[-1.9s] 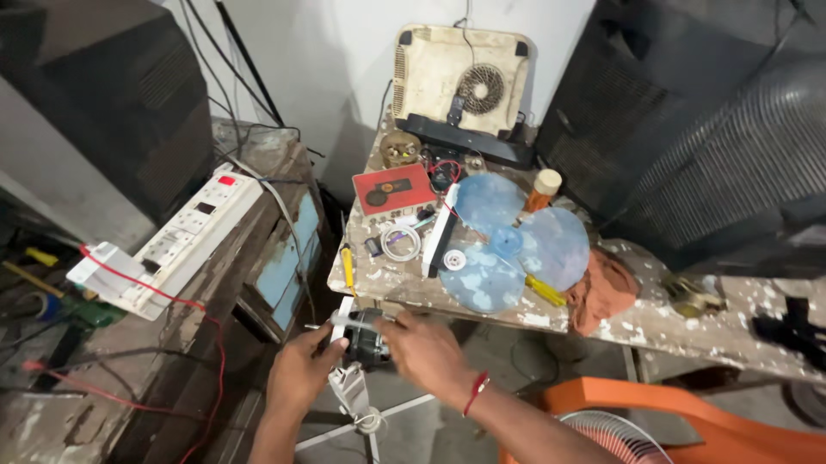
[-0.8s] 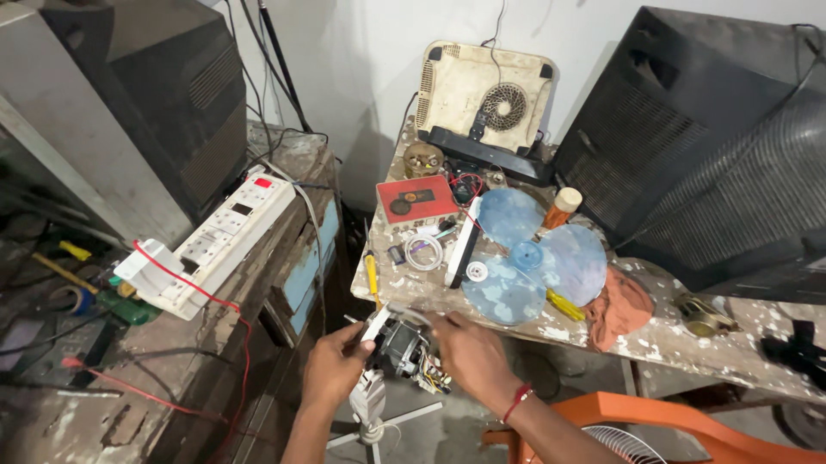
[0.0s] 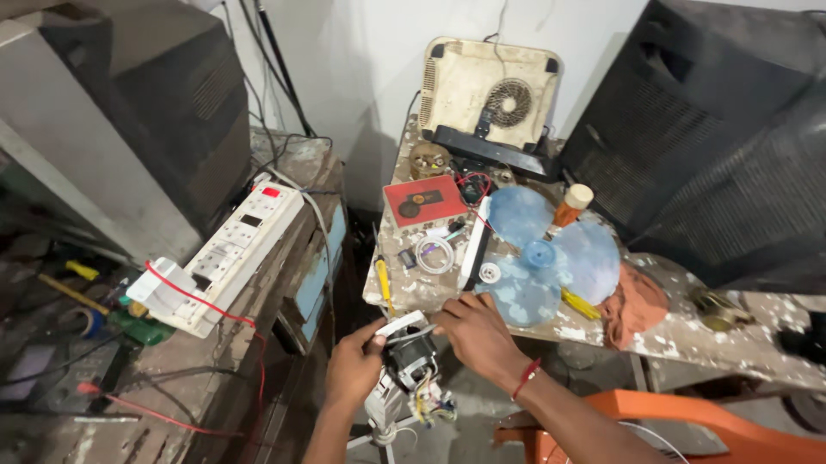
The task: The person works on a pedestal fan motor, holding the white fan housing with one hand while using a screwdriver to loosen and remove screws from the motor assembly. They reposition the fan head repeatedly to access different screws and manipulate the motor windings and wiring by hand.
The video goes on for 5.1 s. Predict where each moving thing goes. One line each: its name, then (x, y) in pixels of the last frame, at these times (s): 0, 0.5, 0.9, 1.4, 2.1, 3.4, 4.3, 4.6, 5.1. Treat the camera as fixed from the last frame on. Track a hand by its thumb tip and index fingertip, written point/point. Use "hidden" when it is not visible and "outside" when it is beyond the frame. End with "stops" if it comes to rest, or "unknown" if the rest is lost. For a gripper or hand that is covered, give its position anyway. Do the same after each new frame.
slim grey toothbrush-like tool: (416, 335) (426, 322) (434, 318) (435, 319) (438, 321) (435, 333) (423, 359) stops
right hand: (446, 332)/(436, 323) (453, 320)/(448, 314) (459, 314)/(458, 309) (462, 317)/(459, 312) (470, 323)/(467, 315) (462, 339)/(466, 336) (465, 365)/(451, 357) stops

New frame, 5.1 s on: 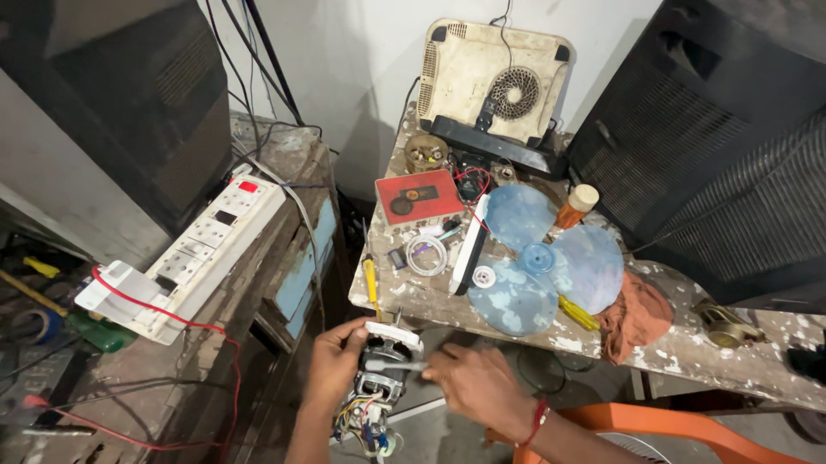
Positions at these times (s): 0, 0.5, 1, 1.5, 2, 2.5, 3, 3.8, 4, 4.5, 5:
pedestal fan motor with white housing: (386, 360) (386, 360) (387, 365) (367, 370) (367, 367) (367, 370) (367, 371) (366, 381) (365, 381) (365, 373) (363, 371)
slim grey toothbrush-like tool: (403, 366) (432, 317) (393, 333) (376, 321) (375, 328) (380, 331) (382, 316) (402, 351) (389, 341) (399, 353) (396, 365)
left hand: (367, 326)/(375, 319) (368, 325)/(355, 314) (410, 368)/(358, 353) (387, 374)/(337, 358) (388, 371)/(342, 350) (376, 379)/(340, 347) (373, 381)/(333, 345) (375, 370)/(332, 352) (364, 378)/(331, 352) (365, 369)/(333, 344) (368, 368)/(339, 342)
right hand: (446, 378)/(434, 366) (455, 334)/(462, 331) (430, 334)/(425, 329) (404, 316)/(402, 313) (402, 318)/(397, 316) (404, 319)/(399, 316) (415, 313)/(413, 309) (425, 349)/(425, 343) (413, 343)/(416, 341) (422, 361)/(425, 362) (414, 380)/(426, 387)

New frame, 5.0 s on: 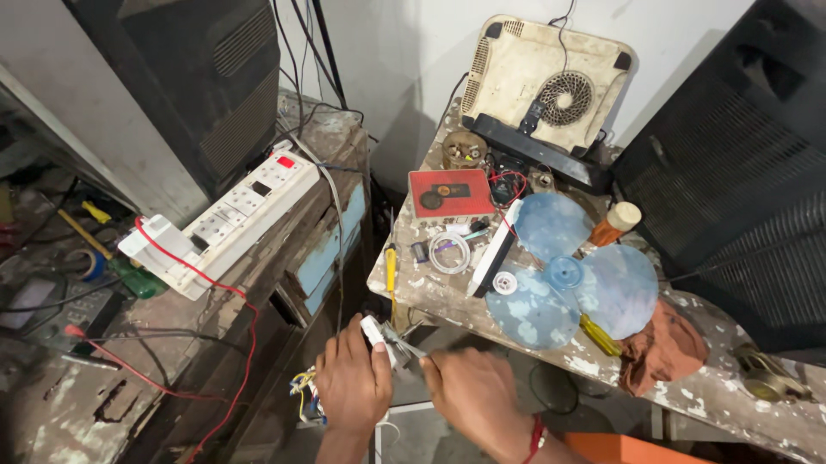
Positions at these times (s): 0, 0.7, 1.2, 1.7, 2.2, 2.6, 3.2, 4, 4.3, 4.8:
pedestal fan motor with white housing: (376, 347) (378, 348) (375, 347) (376, 345) (376, 347) (376, 351) (374, 354) (375, 362) stops
slim grey toothbrush-like tool: (408, 345) (402, 341) (405, 350) (395, 339) (421, 381) (408, 353) (402, 351) (400, 345) (398, 350) (384, 349)
left hand: (381, 344)/(356, 315) (378, 343)/(354, 314) (376, 339)/(355, 311) (380, 341)/(358, 313) (372, 339)/(352, 310) (375, 343)/(353, 314) (373, 348)/(351, 317) (373, 362)/(351, 328) (372, 367)/(349, 335) (370, 368)/(350, 334)
right hand: (423, 362)/(434, 372) (416, 360)/(428, 375) (419, 370)/(430, 382) (403, 350)/(416, 365) (436, 405)/(445, 411) (420, 377)/(428, 381) (420, 372)/(429, 378) (409, 339)/(425, 354) (419, 362)/(433, 379) (406, 369)/(418, 377)

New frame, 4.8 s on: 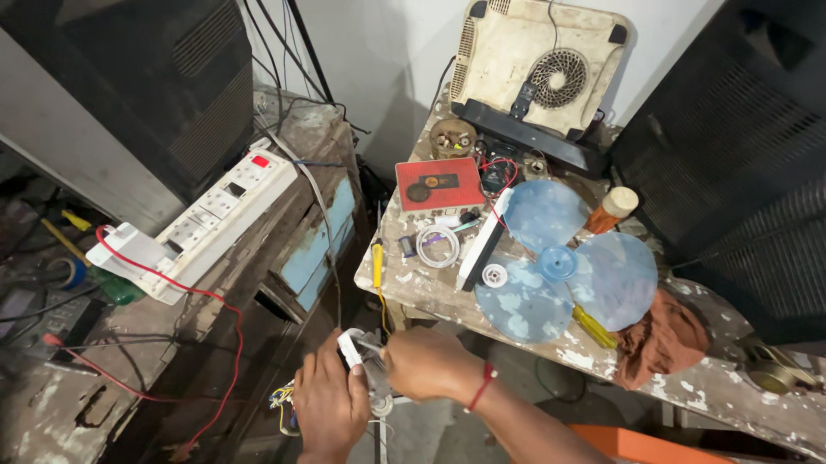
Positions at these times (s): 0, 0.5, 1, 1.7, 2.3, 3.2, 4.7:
slim grey toothbrush-like tool: (372, 347) (374, 354) (362, 352) (373, 341) (401, 308) (353, 318) (363, 325)
left hand: (358, 366)/(337, 332) (349, 358)/(332, 325) (345, 355)/(329, 324) (348, 346)/(334, 317) (361, 345)/(340, 320) (350, 366)/(334, 337) (344, 361)/(330, 335)
right hand: (393, 366)/(407, 373) (383, 369)/(393, 396) (370, 363)/(382, 389) (382, 350)/(404, 379) (431, 297)/(425, 296) (367, 294)/(358, 298) (374, 313)/(364, 311)

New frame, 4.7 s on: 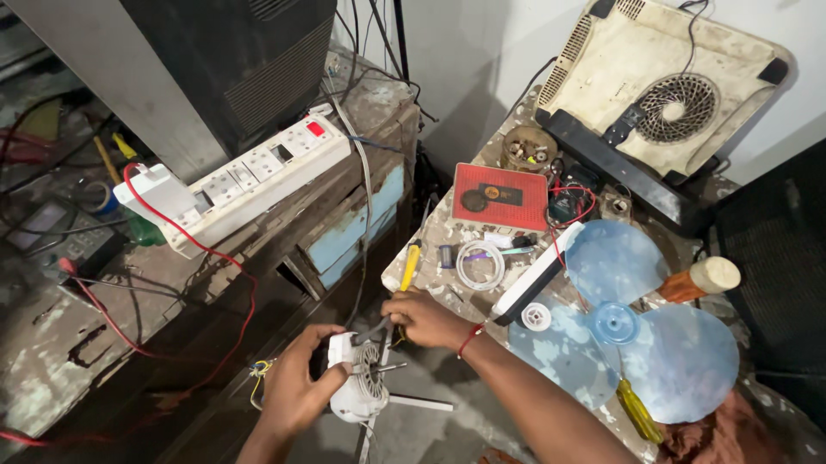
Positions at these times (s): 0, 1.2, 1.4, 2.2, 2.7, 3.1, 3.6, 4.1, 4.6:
slim grey toothbrush-like tool: (376, 329) (386, 336) (381, 327) (387, 333) (401, 349) (383, 378) (380, 367) (383, 360) (370, 361)
left hand: (344, 366)/(337, 332) (352, 365)/(342, 330) (350, 362)/(341, 330) (349, 362)/(338, 332) (341, 331)/(351, 325) (339, 329)/(348, 324) (338, 330)/(346, 325) (339, 326)/(342, 321) (337, 323)/(341, 319)
right hand: (390, 319)/(381, 314) (394, 338)/(390, 345) (397, 325)/(386, 321) (423, 333)/(422, 336) (426, 362)/(431, 357) (394, 396)/(389, 405) (392, 385)/(381, 400) (390, 375)/(391, 358) (376, 385)/(383, 365)

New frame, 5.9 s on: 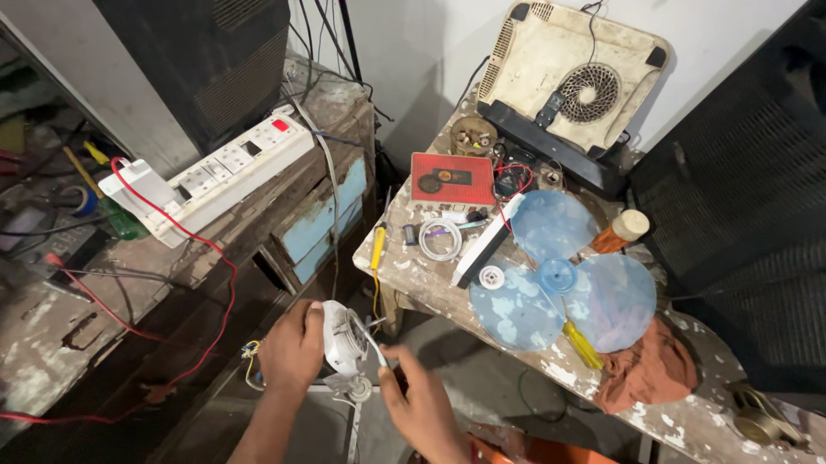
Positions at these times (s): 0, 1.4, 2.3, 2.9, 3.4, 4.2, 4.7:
slim grey toothbrush-like tool: (373, 343) (371, 335) (359, 323) (359, 318) (360, 321) (365, 337) (365, 343)
right hand: (381, 372)/(385, 355) (376, 362)/(381, 348) (372, 355)/(369, 333) (363, 341)/(363, 324) (363, 338)/(363, 317) (382, 370)/(379, 348) (376, 373)/(375, 354)

